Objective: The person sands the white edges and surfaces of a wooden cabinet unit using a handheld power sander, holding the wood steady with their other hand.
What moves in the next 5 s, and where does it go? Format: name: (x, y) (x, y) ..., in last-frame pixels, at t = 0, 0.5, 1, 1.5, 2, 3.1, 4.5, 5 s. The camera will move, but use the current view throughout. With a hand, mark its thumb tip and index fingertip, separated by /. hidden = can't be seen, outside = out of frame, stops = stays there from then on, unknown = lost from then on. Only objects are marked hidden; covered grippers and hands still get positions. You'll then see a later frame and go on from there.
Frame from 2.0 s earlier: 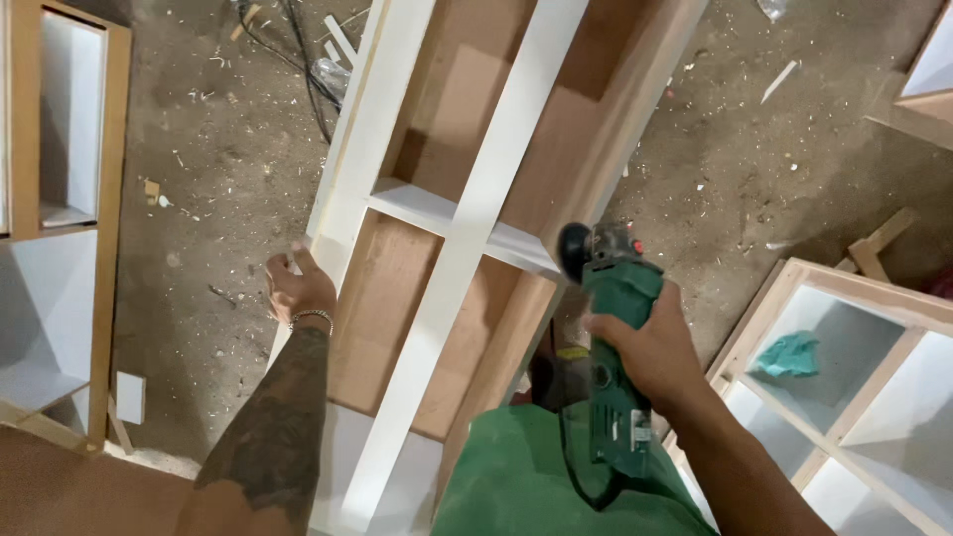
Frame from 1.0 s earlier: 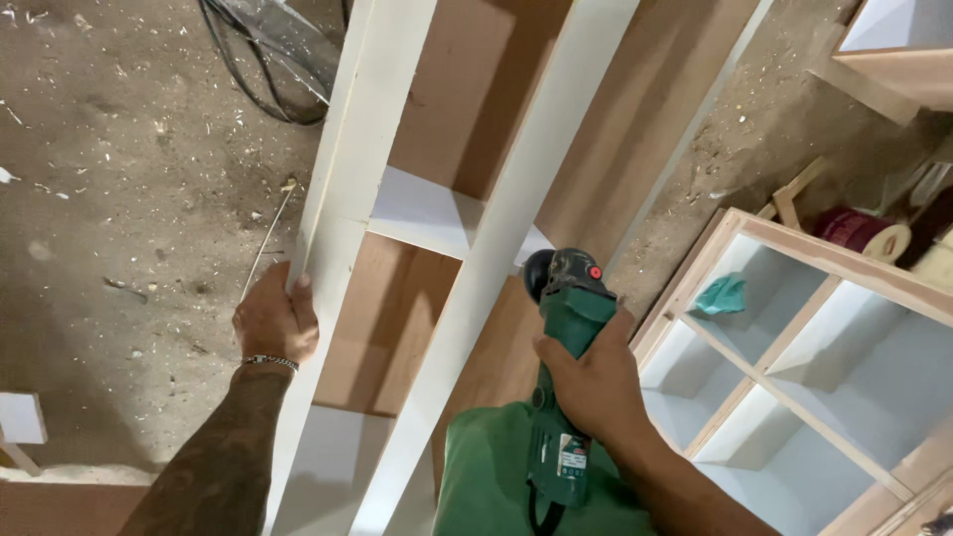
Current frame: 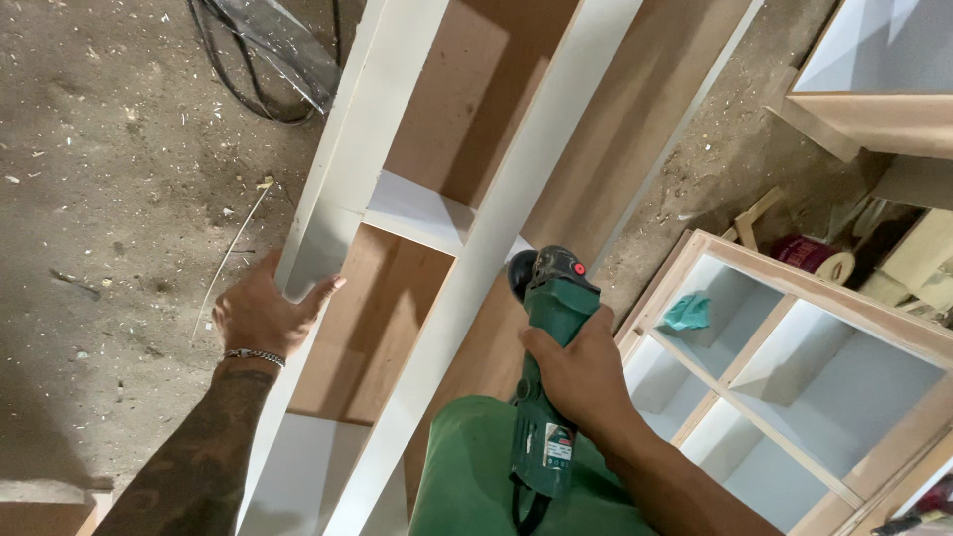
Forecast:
green handheld power sander with cord: (552, 362) (546, 361) (552, 358) (565, 360) (577, 361) (568, 361) (657, 345) (652, 338)
left hand: (336, 270)/(291, 256) (332, 278)/(295, 265) (336, 275)/(297, 260) (334, 275)/(295, 261) (336, 273)/(297, 260) (332, 276)/(294, 263) (344, 265)/(297, 261) (339, 268)/(285, 225)
right hand: (524, 331)/(575, 320) (516, 329)/(568, 321) (523, 327)/(573, 320) (534, 325)/(584, 320) (535, 321)/(580, 324) (536, 326)/(578, 320) (644, 317)/(622, 320) (634, 308)/(615, 311)

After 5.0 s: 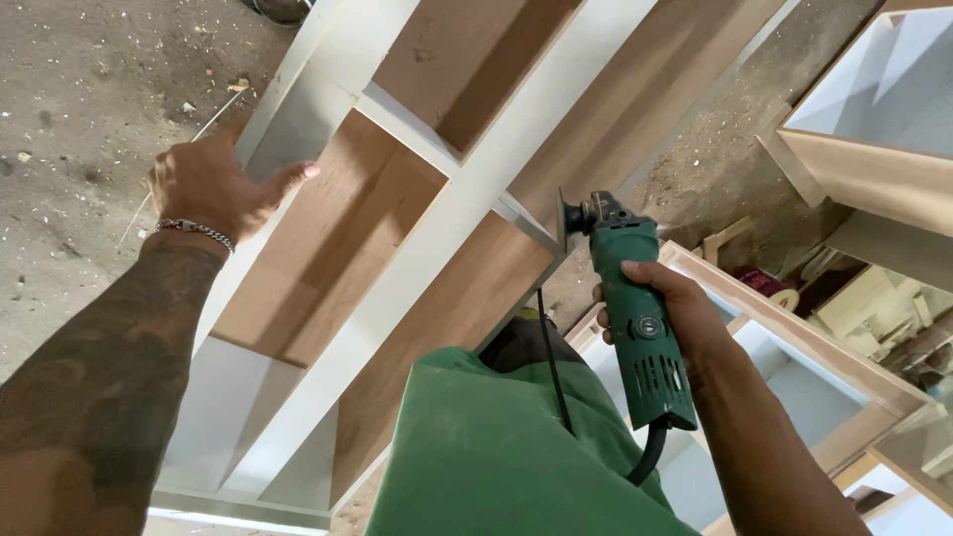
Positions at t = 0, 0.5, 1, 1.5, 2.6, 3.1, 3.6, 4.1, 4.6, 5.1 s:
green handheld power sander with cord: (634, 305) (615, 306) (607, 312) (591, 300) (627, 308) (682, 352) (652, 346) (634, 331) (657, 323) (652, 313)
left hand: (313, 162)/(256, 102) (313, 166)/(256, 104) (313, 166)/(260, 113) (317, 162)/(277, 134) (305, 168)/(247, 135) (524, 271)/(547, 230) (513, 293)/(525, 270) (474, 264)/(490, 239) (535, 306)/(540, 285) (492, 299)/(505, 260)
right hand: (624, 269)/(600, 275) (608, 270)/(587, 281) (585, 271)/(604, 264) (566, 260)/(592, 258) (607, 278)/(627, 275) (670, 321)/(677, 333) (634, 319)/(649, 334) (613, 308)/(634, 307) (631, 298)/(659, 307) (632, 296)/(650, 282)

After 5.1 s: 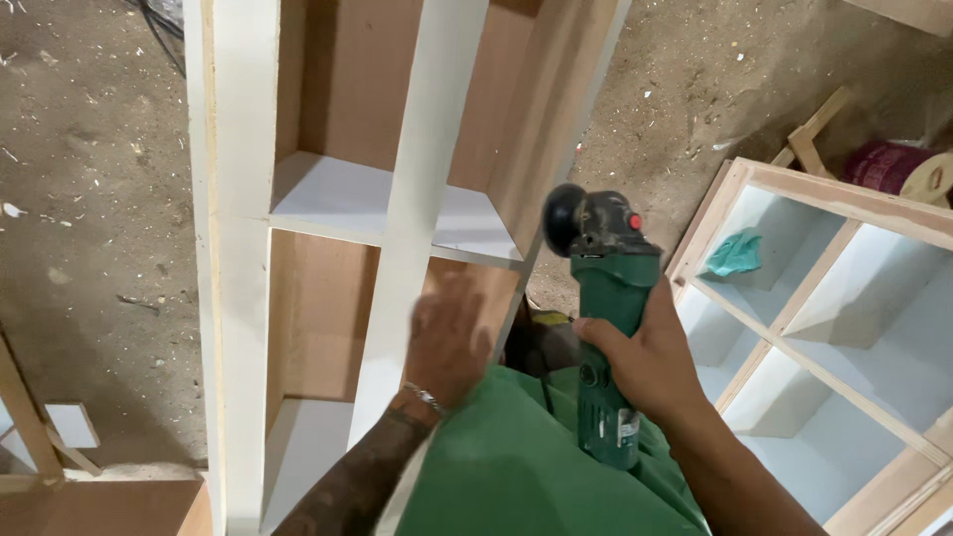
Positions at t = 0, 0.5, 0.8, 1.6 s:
green handheld power sander with cord: (610, 316) (590, 316) (600, 307) (563, 293)
left hand: (481, 329)/(477, 291) (421, 301)/(390, 290) (418, 298)/(388, 287) (425, 290)/(393, 281)
right hand: (574, 310)/(609, 278) (568, 295)/(569, 280) (569, 283)/(574, 274) (514, 288)/(551, 259)

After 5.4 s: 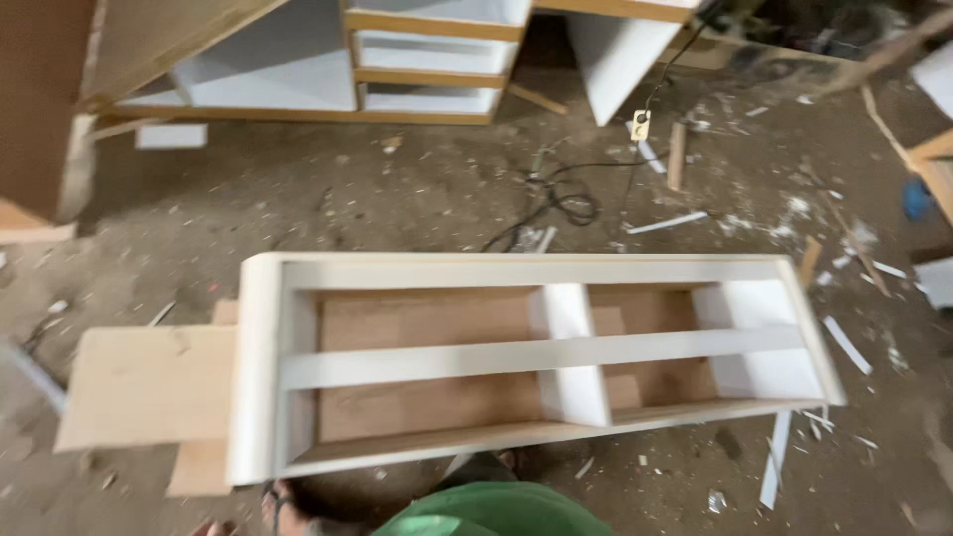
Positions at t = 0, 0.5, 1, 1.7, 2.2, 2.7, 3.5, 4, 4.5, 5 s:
green handheld power sander with cord: hidden hidden (270, 173) (74, 247) (25, 203) (79, 286) (203, 333) (398, 312) (539, 317) (600, 301)

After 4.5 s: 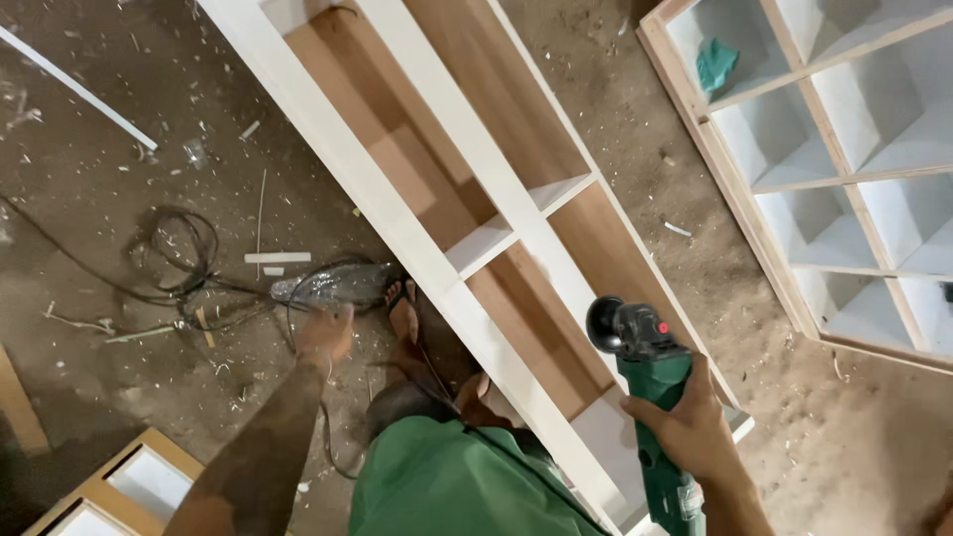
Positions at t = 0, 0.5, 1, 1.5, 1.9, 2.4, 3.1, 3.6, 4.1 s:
green handheld power sander with cord: (658, 409) (550, 327) (523, 297) (507, 285) (515, 283) (522, 278) (508, 279) (523, 276) (521, 278)
left hand: (346, 303)/(335, 320) (329, 157)/(319, 163) (331, 155)/(323, 160) stops
right hand: (625, 402)/(667, 360) (524, 331)/(554, 296) (496, 297)/(528, 266) (484, 286)/(510, 262) (490, 284)/(518, 259) (495, 278)/(526, 252) (482, 280)/(511, 258) (494, 276)/(529, 254) (495, 281)/(526, 258)

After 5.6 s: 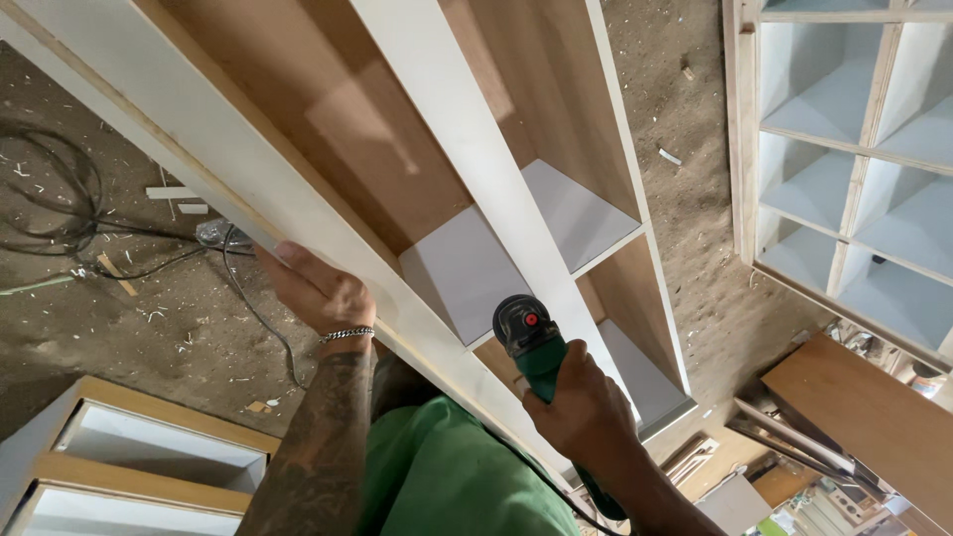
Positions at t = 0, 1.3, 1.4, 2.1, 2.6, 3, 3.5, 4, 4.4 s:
green handheld power sander with cord: (554, 390) (537, 399) (532, 405) (552, 403) (545, 400) (543, 405) (607, 414) (636, 459) (628, 458)
left hand: (283, 244)/(254, 219) (280, 243)/(256, 221) (278, 243)/(256, 223) (283, 238)/(263, 223) (282, 239)/(257, 211) (288, 238)/(260, 212) (292, 218)/(234, 200) (516, 332)/(489, 277) (517, 350)/(497, 296)
right hand: (524, 389)/(567, 367) (512, 408)/(551, 375) (507, 411)/(546, 375) (521, 410)/(565, 382) (511, 404)/(552, 375) (512, 406)/(551, 382) (581, 416)/(615, 393) (629, 463)/(632, 462) (619, 456)/(630, 435)

